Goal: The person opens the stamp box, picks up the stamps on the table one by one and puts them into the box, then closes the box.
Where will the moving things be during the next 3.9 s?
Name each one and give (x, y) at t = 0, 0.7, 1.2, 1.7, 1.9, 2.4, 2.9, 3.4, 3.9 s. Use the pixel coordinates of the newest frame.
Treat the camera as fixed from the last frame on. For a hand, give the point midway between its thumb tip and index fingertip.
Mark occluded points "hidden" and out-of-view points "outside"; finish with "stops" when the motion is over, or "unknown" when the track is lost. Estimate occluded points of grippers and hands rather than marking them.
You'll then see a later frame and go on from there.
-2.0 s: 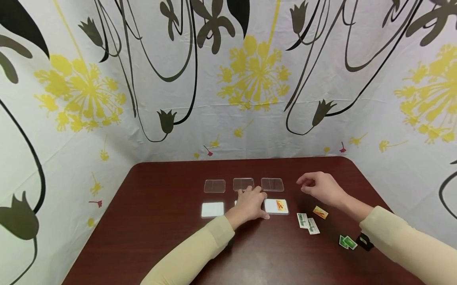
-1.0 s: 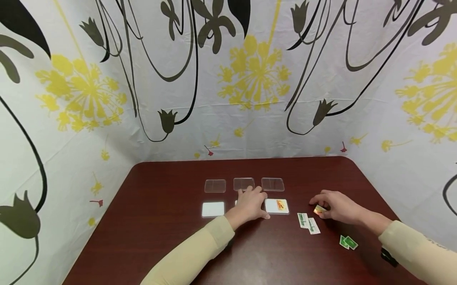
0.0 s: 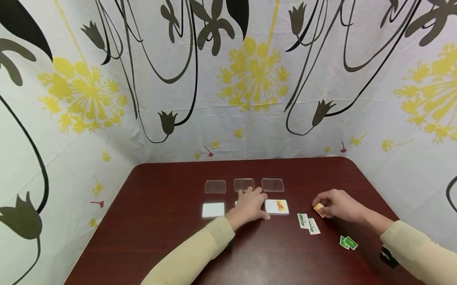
orange and yellow stamp: (320, 210) (307, 202) (291, 200) (279, 202) (276, 203) (271, 204) stops
right hand: (320, 210) (311, 200) (294, 198) (282, 200) (279, 201) (275, 203) (274, 203) (274, 198) (274, 198)

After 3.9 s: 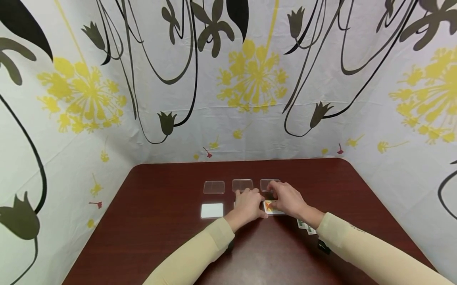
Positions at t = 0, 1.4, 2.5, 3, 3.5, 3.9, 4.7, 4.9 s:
white stamp with green print: (301, 224) (301, 224) (301, 221) (301, 222) (298, 224) (299, 223) (292, 217) (284, 213)
left hand: (272, 209) (259, 209) (246, 212) (244, 214) (244, 214) (244, 213) (243, 212) (243, 209)
right hand: (273, 198) (295, 202) (304, 225) (303, 225) (303, 226) (303, 223) (295, 215) (288, 212)

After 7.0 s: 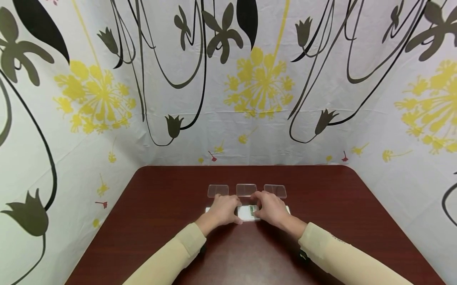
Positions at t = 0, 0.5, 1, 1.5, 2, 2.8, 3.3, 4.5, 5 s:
white stamp with green print: (316, 240) (316, 240) (316, 240) (316, 240) (316, 240) (316, 239) (315, 239) (308, 232) (295, 223)
right hand: (258, 206) (257, 204) (262, 198) (284, 203) (306, 216) (319, 238) (319, 238) (309, 228) (298, 221)

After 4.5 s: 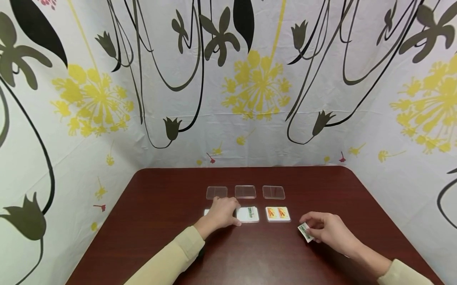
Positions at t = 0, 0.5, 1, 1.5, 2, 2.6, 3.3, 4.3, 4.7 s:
white stamp with green print: (306, 232) (293, 224) (275, 215) (255, 209) (244, 211) stops
right hand: (308, 228) (297, 221) (280, 212) (260, 206) (249, 208) (247, 210) (246, 209) (255, 197) (273, 200)

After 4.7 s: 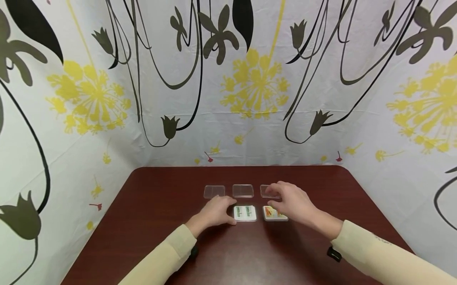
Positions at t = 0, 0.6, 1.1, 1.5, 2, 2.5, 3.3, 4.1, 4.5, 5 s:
green stamp: (347, 248) (347, 248) (345, 249) (344, 249) (344, 249) (343, 249) (331, 236) (305, 213) (289, 208) (266, 205)
left hand: (241, 212) (229, 213) (217, 216) (212, 216) stops
right hand: (271, 199) (314, 217) (338, 244) (341, 250) (344, 250) (350, 253) (333, 236) (309, 212) (293, 207) (269, 204)

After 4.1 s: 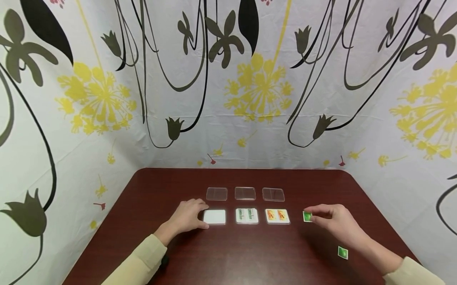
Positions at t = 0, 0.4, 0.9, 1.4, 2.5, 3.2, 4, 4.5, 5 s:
green stamp: (308, 216) (292, 211) (269, 208) (242, 204) (220, 214) stops
right hand: (312, 215) (296, 210) (272, 207) (245, 204) (224, 211) (224, 210) (224, 208) (236, 210) (261, 212)

